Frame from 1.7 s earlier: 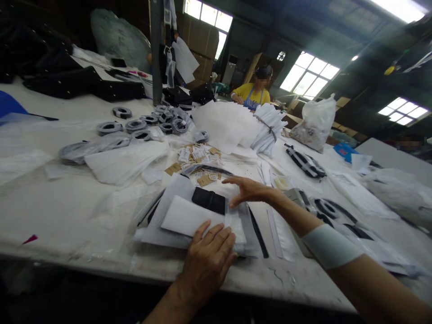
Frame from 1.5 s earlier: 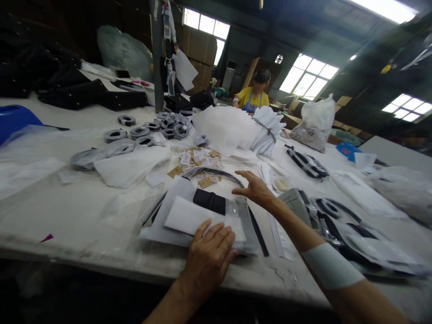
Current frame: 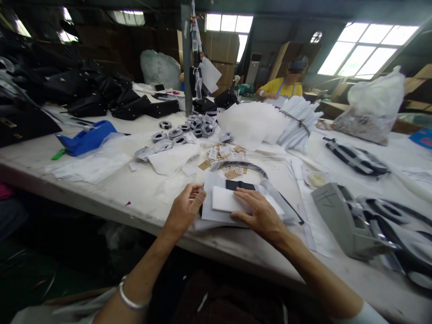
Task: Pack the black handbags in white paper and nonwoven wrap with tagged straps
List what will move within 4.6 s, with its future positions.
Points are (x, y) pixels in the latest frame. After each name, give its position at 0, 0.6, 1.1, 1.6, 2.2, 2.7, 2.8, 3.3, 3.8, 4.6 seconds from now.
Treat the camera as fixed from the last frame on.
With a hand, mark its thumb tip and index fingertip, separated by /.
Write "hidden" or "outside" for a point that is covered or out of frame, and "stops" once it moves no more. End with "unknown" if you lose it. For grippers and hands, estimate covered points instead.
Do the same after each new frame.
left hand: (206, 192)/(203, 187) (208, 185)/(205, 174) (214, 212)/(210, 191) (207, 211)/(216, 204) (212, 206)/(213, 192) (210, 189)/(210, 180) (209, 190)/(210, 183) (206, 189)/(209, 187) (207, 220)/(219, 209) (209, 210)/(223, 202)
right hand: (234, 211)/(234, 193) (233, 206)/(229, 191) (229, 217)/(223, 200) (229, 216)/(221, 202) (227, 215)/(223, 200) (224, 218)/(222, 198) (223, 217)/(222, 199) (220, 216)/(221, 197) (225, 214)/(220, 200) (224, 207)/(221, 194)

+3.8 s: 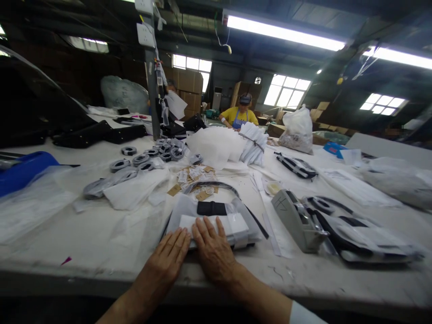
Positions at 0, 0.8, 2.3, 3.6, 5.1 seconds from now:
black handbag in white wrap: (211, 221) (213, 219) (216, 222) (211, 216) (200, 206)
left hand: (177, 256)/(190, 238) (178, 243)/(193, 229) (184, 250)/(194, 237) (186, 245)/(187, 227) (175, 237)/(170, 223)
right hand: (197, 243)/(191, 227) (195, 235)/(191, 221) (235, 239)/(226, 232) (273, 230)/(273, 236) (212, 228)/(217, 210)

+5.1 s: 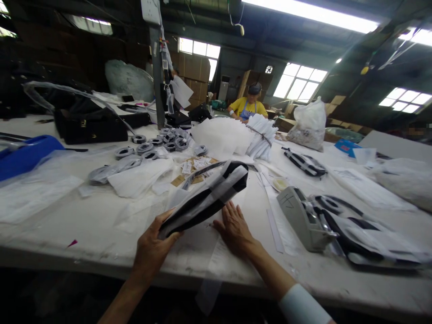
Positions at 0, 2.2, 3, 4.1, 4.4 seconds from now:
black handbag in white wrap: (204, 198) (230, 222) stops
white nonwoven strip: (215, 268) (225, 196) (224, 194) (223, 190) (223, 188)
left hand: (178, 227)/(173, 213) (211, 240)/(220, 228) stops
right hand: (215, 221)/(221, 203) (227, 191)/(231, 192) (226, 192)/(231, 189) (225, 185)/(228, 184) (219, 184)/(222, 183)

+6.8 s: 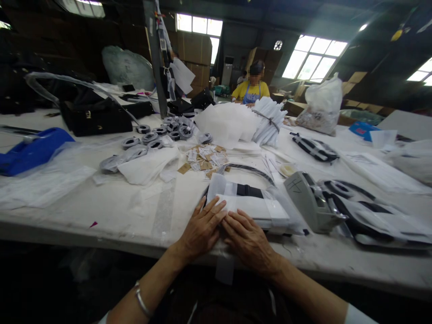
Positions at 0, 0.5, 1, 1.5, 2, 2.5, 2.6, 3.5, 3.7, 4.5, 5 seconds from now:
white nonwoven strip: (229, 195) (229, 207) (226, 206) (227, 205) (227, 205) (228, 205) (228, 206) (226, 198) (228, 197) (228, 192) (232, 196)
left hand: (219, 225)/(229, 214) (225, 219)/(229, 221) (229, 221)/(232, 220) (225, 217)/(232, 219) (216, 226)/(231, 216) (224, 216)/(226, 213) (224, 218)/(227, 214) (224, 216)/(221, 204) (223, 212)/(221, 201) (233, 223)/(235, 210) (229, 222)/(237, 210)
right hand: (227, 237)/(220, 223) (244, 256)/(230, 248) (226, 253)/(214, 251) (228, 255)/(214, 256) (239, 226)/(224, 222) (237, 229)/(225, 227) (237, 232)/(225, 231) (226, 201)/(228, 207) (228, 200)/(230, 207) (228, 200)/(230, 202) (323, 190)/(320, 190)

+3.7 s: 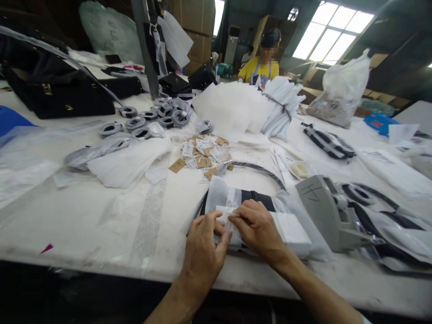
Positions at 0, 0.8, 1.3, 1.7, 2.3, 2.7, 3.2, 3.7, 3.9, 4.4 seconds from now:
white nonwoven strip: (232, 212) (231, 202) (237, 208) (235, 206) (233, 209) (233, 209) (232, 213) (232, 225) (228, 215) (231, 206)
piece of clear tape: hidden hidden hidden hidden (370, 223) (371, 250) (291, 233) (226, 212) (225, 208) (230, 211)
left hand: (226, 230)/(223, 217) (237, 245)/(241, 229) (231, 241)/(243, 228) (233, 243)/(241, 227) (230, 242)/(237, 223) (227, 239)/(236, 221) (235, 240)/(240, 226) (232, 242)/(240, 225) (229, 240)/(239, 225) (228, 239)/(238, 224)
right hand: (231, 215)/(235, 223) (231, 210)/(233, 214) (359, 208)/(351, 205) (361, 218)/(354, 228) (365, 215)/(364, 220) (378, 248)/(375, 256) (303, 247)/(304, 249) (232, 220)/(231, 212) (228, 217)/(224, 195) (245, 195)/(246, 188)

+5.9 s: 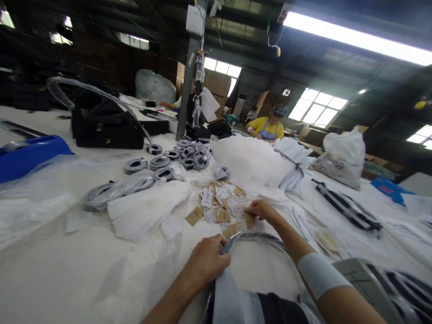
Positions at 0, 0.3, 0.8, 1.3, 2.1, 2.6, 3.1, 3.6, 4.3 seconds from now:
black handbag in white wrap: (260, 302) (266, 301) outside outside (284, 293) (279, 287) (276, 289) (273, 289) (278, 293)
white nonwoven strip: (246, 303) (246, 303) (246, 303) (246, 303) (246, 303) (258, 260) (255, 245) (257, 226) (258, 266)
brown paper hang tag: (249, 220) (250, 202) (237, 216) (261, 222) stops
left hand: (223, 258)/(227, 251) (228, 240)/(227, 234) (234, 239)/(233, 232) (227, 236)/(222, 229) (243, 303)/(258, 273) (246, 309)/(250, 285) (245, 306)/(254, 295) stops
right hand: (244, 210)/(251, 211) (250, 192)/(254, 194) (238, 207)/(240, 206) outside outside/(257, 271) (271, 292)/(256, 257) (259, 258)/(256, 263) (265, 207)/(262, 209) (266, 293)/(262, 295)

